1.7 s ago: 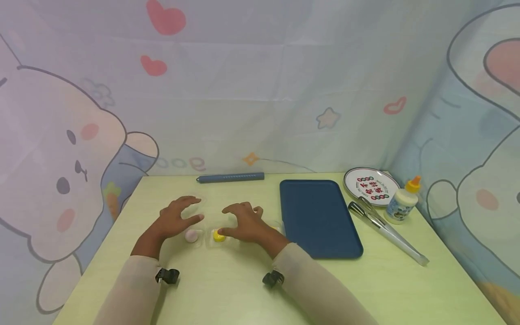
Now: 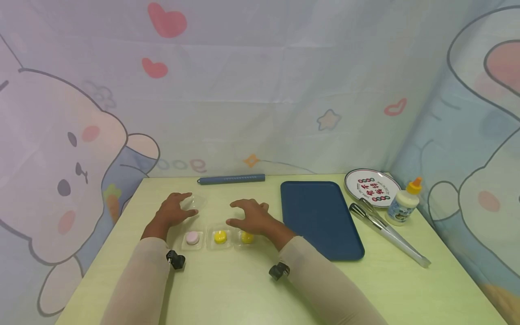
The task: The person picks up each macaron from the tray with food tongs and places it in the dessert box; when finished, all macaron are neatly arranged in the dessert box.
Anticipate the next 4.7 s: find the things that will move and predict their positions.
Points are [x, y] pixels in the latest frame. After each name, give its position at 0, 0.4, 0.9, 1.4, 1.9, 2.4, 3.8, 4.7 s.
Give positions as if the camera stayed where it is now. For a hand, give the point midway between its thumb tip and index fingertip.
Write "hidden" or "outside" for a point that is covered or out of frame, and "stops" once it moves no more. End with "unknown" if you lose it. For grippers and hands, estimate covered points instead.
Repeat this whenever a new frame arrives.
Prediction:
clear plastic dome lid: [191, 203] [191, 203] [190, 204] [198, 203] [214, 209] [220, 207] [216, 208] [203, 217]
left hand: [196, 200] [197, 200] [194, 200] [204, 199] [217, 205] [219, 202] [210, 201] [198, 212]
right hand: [229, 210] [230, 211] [229, 211] [225, 205] [227, 199] [228, 201] [225, 203] [212, 214]

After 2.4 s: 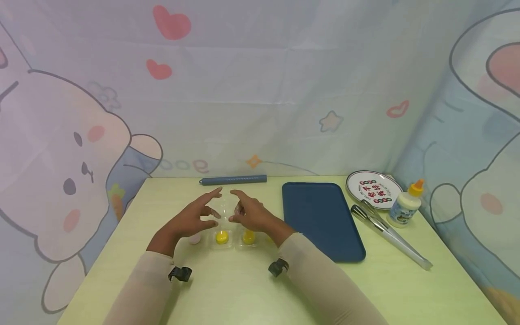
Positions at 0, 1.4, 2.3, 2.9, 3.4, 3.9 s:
clear plastic dome lid: [222, 207] [219, 208] [205, 216] [194, 224] [192, 232] [193, 234]
left hand: [221, 202] [213, 201] [201, 212] [191, 219] [188, 225] [188, 229]
right hand: [230, 202] [227, 203] [214, 214] [203, 218] [199, 226] [200, 228]

